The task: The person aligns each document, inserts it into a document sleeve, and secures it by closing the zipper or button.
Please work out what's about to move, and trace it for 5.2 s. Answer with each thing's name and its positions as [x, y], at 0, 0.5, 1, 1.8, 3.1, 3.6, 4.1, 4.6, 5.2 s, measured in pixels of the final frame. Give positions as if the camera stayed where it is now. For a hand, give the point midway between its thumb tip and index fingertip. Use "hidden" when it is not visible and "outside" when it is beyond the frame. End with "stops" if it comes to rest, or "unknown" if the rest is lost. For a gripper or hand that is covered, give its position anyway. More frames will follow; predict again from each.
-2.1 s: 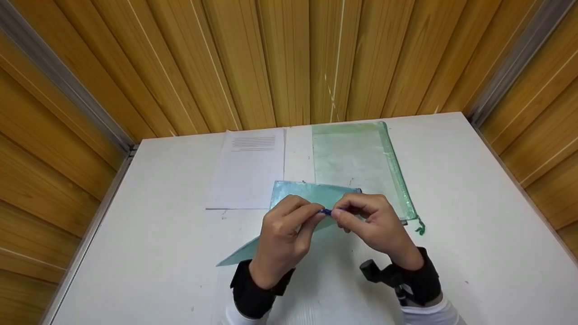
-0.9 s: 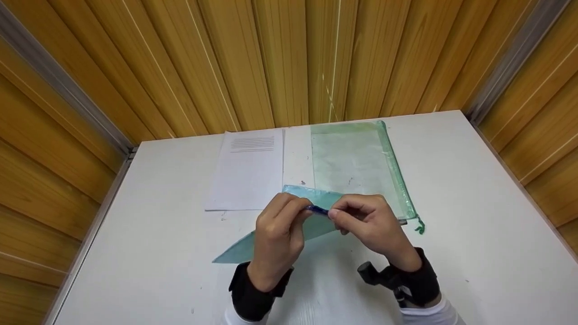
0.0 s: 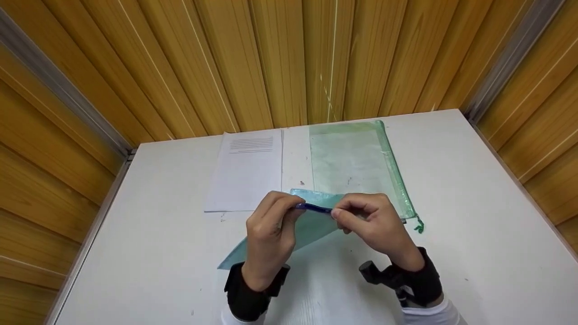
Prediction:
teal mesh document sleeve with blue zipper: [303, 224] [304, 225] [303, 225] [301, 225] [298, 224] [296, 223] [295, 223] stops
left hand: [309, 207] [305, 207] [305, 205] [297, 202] [285, 199] [275, 197] [272, 196] [270, 196] [262, 195]
right hand: [339, 219] [343, 216] [344, 217] [350, 213] [355, 211] [359, 208] [358, 209] [360, 207] [364, 206]

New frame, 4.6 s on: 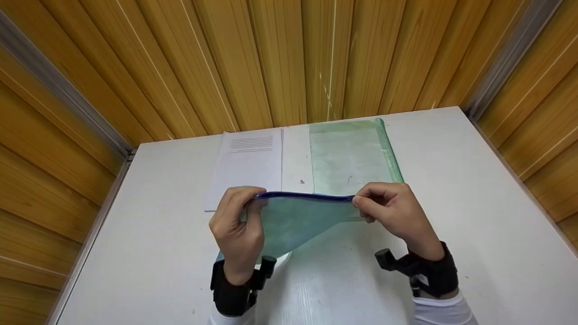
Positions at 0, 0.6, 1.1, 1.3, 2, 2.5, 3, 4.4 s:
left hand: [270, 195] [261, 194] [259, 195] [256, 193] [253, 193] [252, 192] [251, 191] [243, 191]
right hand: [360, 206] [364, 205] [365, 205] [366, 204] [370, 201] [373, 198] [375, 199] [382, 197]

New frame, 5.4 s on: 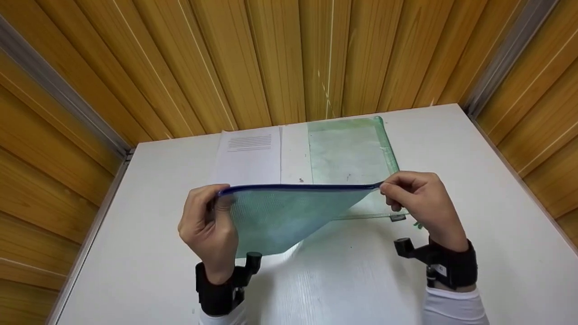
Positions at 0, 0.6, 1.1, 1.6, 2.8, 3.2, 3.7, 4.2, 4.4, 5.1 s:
left hand: [233, 190] [227, 189] [225, 191] stops
right hand: [387, 194] [391, 192] [394, 192] [398, 190] [405, 187] [408, 187] stops

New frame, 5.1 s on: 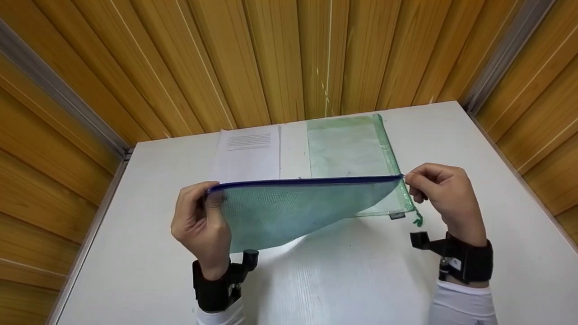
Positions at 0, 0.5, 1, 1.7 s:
left hand: [221, 187] [229, 186] [240, 189] unknown
right hand: [411, 183] [407, 187] [394, 186] unknown

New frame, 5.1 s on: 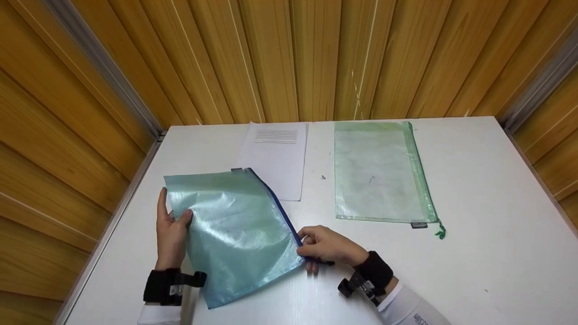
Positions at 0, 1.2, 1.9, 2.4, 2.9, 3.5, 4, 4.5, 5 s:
teal mesh document sleeve with blue zipper: [235, 231] [208, 216] [194, 218] [185, 216] stops
left hand: [180, 202] [228, 220] [250, 230] [240, 229] [236, 222] [245, 201] [245, 188] stops
right hand: [301, 254] [268, 242] [281, 229] [292, 226] [298, 222] [311, 198] [308, 192] [309, 193] [317, 195]

